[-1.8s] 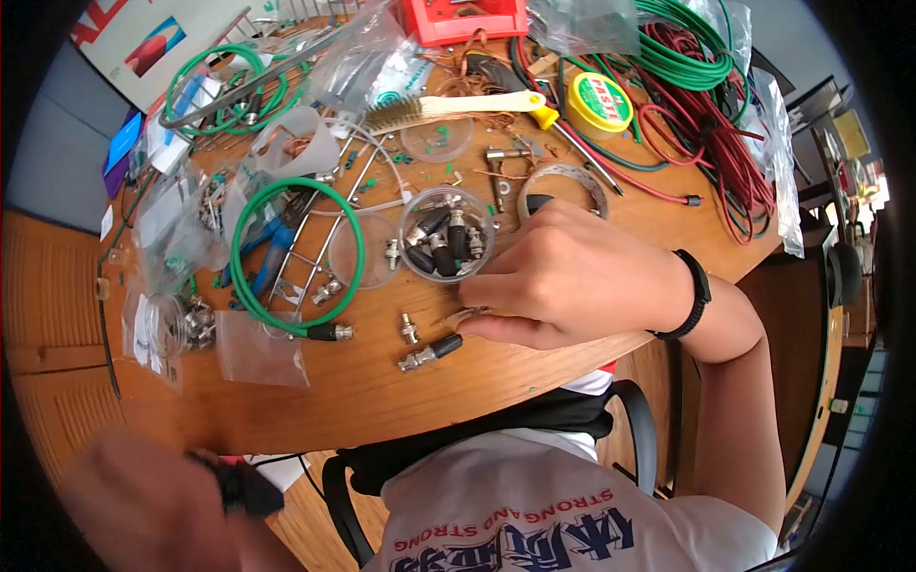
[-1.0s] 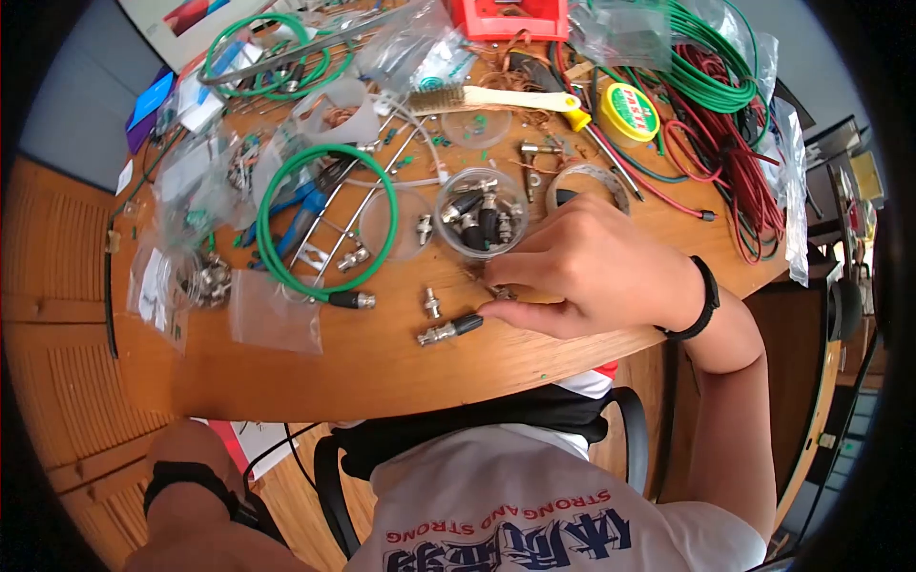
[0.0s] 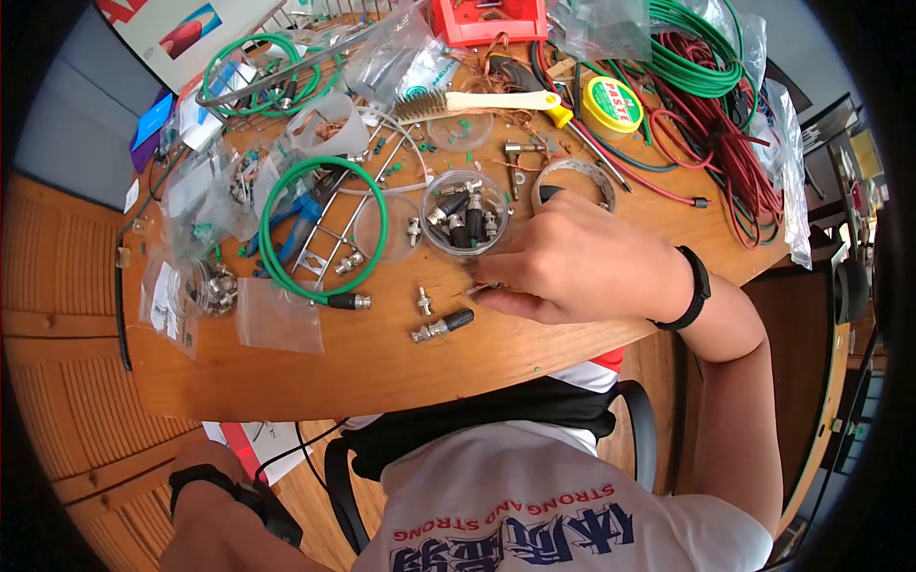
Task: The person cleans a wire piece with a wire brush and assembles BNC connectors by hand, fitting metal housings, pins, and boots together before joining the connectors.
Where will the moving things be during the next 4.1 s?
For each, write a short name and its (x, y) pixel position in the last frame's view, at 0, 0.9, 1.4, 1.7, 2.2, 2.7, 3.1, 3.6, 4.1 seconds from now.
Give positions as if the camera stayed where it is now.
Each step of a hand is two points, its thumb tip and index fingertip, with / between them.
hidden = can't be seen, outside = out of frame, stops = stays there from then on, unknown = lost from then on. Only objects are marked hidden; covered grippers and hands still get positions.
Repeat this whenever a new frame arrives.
metal BNC connector housing: (424, 300) (420, 297) (419, 300) (411, 301) (453, 301) (446, 323) (439, 306) (446, 317) (439, 329)
left hand: (378, 397)/(341, 373) (423, 310)/(400, 300) (404, 313)/(401, 288) (400, 319)/(396, 282) (436, 309)/(448, 292) (429, 328)/(446, 310) (423, 305)/(444, 292) (429, 328)/(439, 302) (429, 354)/(421, 318)
right hand: (493, 299)/(508, 276) (492, 301)/(508, 283) (491, 291)/(494, 280) (485, 296)/(473, 281) (495, 267)/(477, 260) (486, 283)/(479, 268) (490, 287)/(479, 293) (480, 296)/(473, 293) (479, 323)/(474, 290)

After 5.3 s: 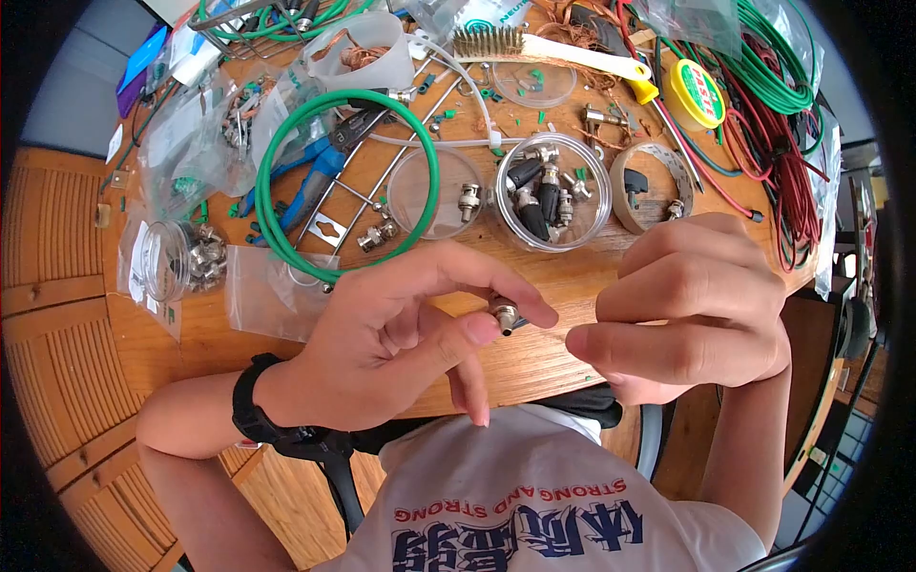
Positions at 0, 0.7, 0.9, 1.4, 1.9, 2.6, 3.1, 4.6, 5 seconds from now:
metal BNC connector with short wire and pin: hidden (555, 342) (550, 338) hidden hidden (558, 355) (573, 329) (562, 324) (553, 327)
metal BNC connector housing: (502, 313) (507, 314) (509, 319) (504, 332) (503, 340) (509, 355) (493, 330) (492, 330) (493, 338)
left hand: (487, 315)/(515, 290) (490, 323)/(515, 297) (493, 327)/(512, 297) (494, 357)/(506, 307) (485, 365)/(489, 323) (481, 391)/(473, 344) (483, 358)/(460, 324) (480, 357)/(465, 333) (491, 361)/(486, 331)
right hand: (580, 376)/(583, 350) (556, 393)/(574, 343) (553, 389)/(568, 340) (548, 383)/(559, 340) (550, 383)/(558, 341) (553, 389)/(564, 339) (550, 353)/(558, 300) (547, 351)/(563, 306) (549, 356)/(550, 309)

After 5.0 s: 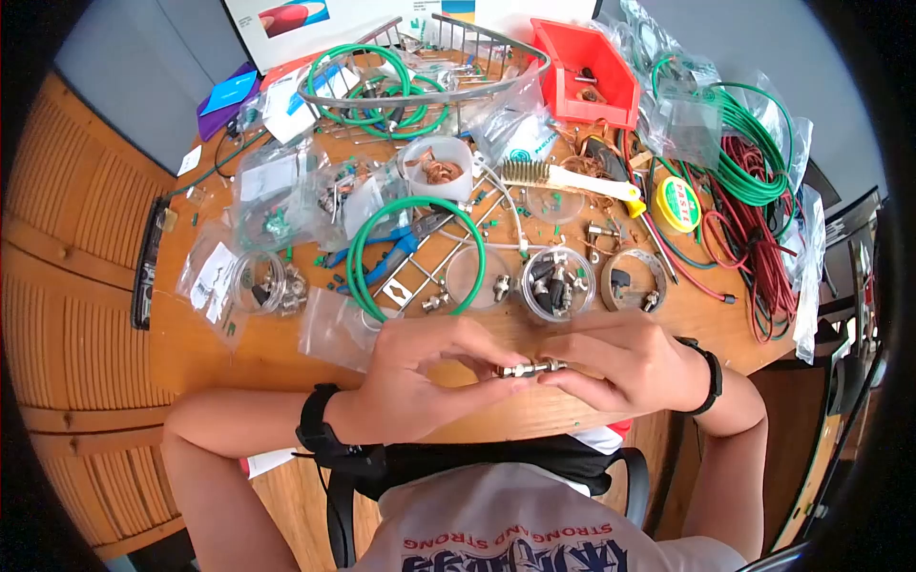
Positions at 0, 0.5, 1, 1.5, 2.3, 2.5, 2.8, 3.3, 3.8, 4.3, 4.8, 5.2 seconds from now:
metal BNC connector with short wire and pin: (551, 366) (545, 376) (539, 385) (551, 377) (572, 364) (571, 363) (557, 355) (561, 341) (560, 341) (563, 353) stops
metal BNC connector housing: (512, 370) (536, 407) (536, 418) (539, 419) (524, 361) (524, 361) (516, 360) (514, 338) (512, 339) (511, 353) stops
left hand: (509, 388)/(510, 363) (526, 417)/(542, 397) (522, 420)/(522, 407) (527, 422)/(522, 413) (511, 376)/(525, 340) (512, 380)/(524, 348) (509, 379)/(521, 347) (507, 358)/(523, 323) (505, 352)/(516, 326) (504, 368)/(516, 340) stops
right hand: (547, 385)/(550, 354) (537, 395)/(535, 373) (535, 398)/(540, 375) (534, 410)/(537, 385) (553, 380)/(561, 345) (552, 382)/(556, 344) (549, 372)/(537, 329) (560, 352)/(534, 308) (565, 347)/(564, 325) (559, 366)/(567, 345) unknown

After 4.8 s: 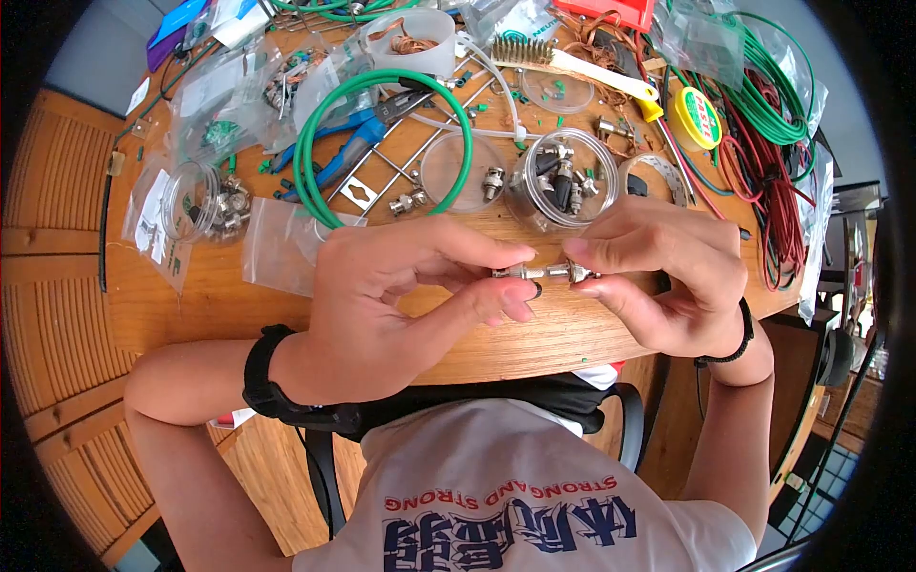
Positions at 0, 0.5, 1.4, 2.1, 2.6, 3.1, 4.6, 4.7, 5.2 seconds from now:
metal BNC connector with short wire and pin: (582, 272) (579, 273) (599, 249) (607, 241) (609, 244) (586, 267) (485, 164) (484, 164) (463, 152)
metal BNC connector housing: (512, 272) (511, 273) (508, 252) (493, 237) (497, 251) (514, 271) (489, 223) (486, 215) (470, 213)
left hand: (502, 290)/(521, 254) (501, 292)/(519, 257) (495, 279)/(511, 227) (490, 263)/(490, 211) (494, 275)/(500, 224) (495, 294)/(524, 246) (480, 229)/(504, 201) (471, 221)/(496, 194) (455, 215)/(483, 205)

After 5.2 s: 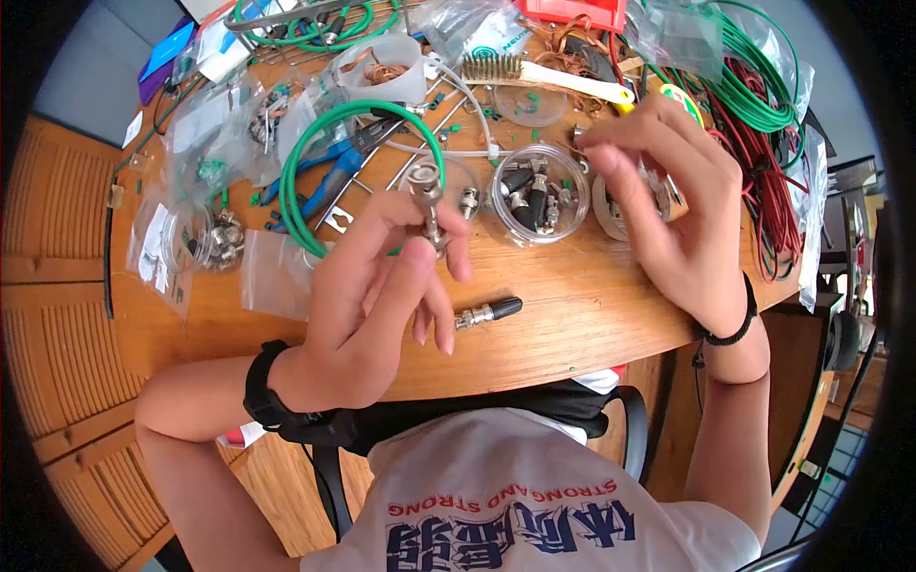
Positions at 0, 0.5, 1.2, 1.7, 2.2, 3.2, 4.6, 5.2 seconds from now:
metal BNC connector with short wire and pin: (425, 182) (473, 259) (489, 273) (484, 265) (503, 288) (531, 308) (500, 242) (526, 318)
metal BNC connector housing: (435, 239) (450, 266) (470, 301) (463, 292) (475, 308) (484, 312) (467, 266) (486, 324)
clear round tub of connectors: (538, 194) (538, 194) (538, 194) (538, 193) (536, 238) stops
left hand: (418, 243)/(449, 229) (462, 277)/(483, 265) (458, 302)/(475, 289) (446, 304)/(476, 285) (462, 319)/(479, 301) (476, 320)/(503, 299) (456, 282)/(476, 266) (465, 328)/(481, 327)
right hand: (602, 157)/(601, 154) (602, 154)/(608, 144) (611, 130)/(613, 119) (588, 179)/(577, 158) (594, 171)/(579, 162) (590, 185)/(576, 173) (515, 432)/(528, 418) (606, 459)/(616, 421)

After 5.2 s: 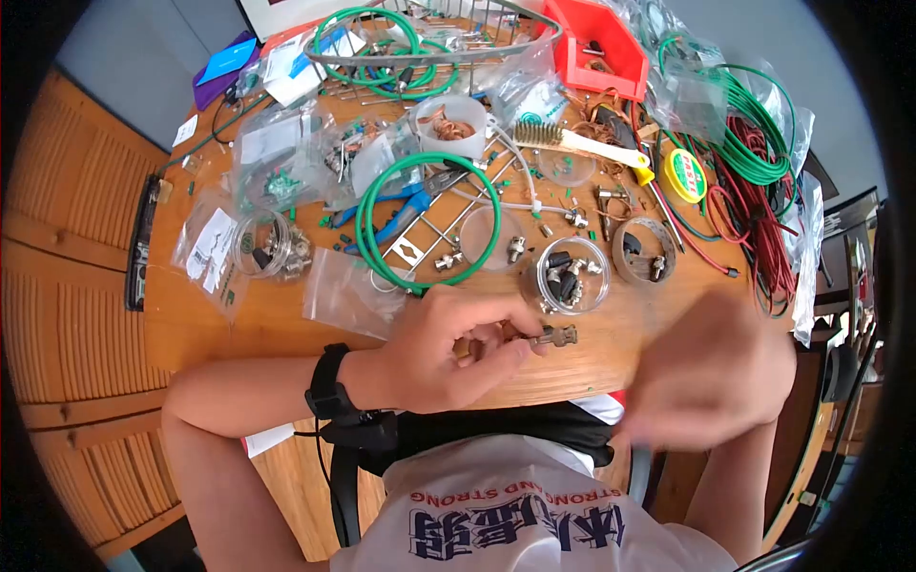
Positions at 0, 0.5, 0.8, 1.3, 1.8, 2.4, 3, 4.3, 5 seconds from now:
metal BNC connector with short wire and pin: (563, 336) (561, 345) (557, 344) (556, 339) (555, 338) (556, 321) (560, 298) (561, 292) (557, 285)
metal BNC connector housing: (531, 340) (526, 349) (522, 349) (525, 344) (524, 344) (527, 333) (534, 314) (539, 314) hidden
clear round plastic lid: (565, 166) (565, 166) (557, 139) (546, 142) stops
left hand: (515, 342)/(526, 343) (514, 355)/(520, 357) (510, 351)/(516, 353) (516, 347)/(524, 348) (517, 346)/(524, 344) (514, 335)/(521, 340) (523, 325)/(533, 325) (532, 334)/(541, 322) (530, 320)/(542, 313)
right hand: (630, 429)/(634, 405) (606, 192)/(595, 183) (613, 174)/(590, 150) (597, 189)/(592, 175) (598, 190)/(600, 184) (635, 166)/(639, 167) (619, 260)/(625, 252) outside/(431, 555) (623, 223)/(617, 207)

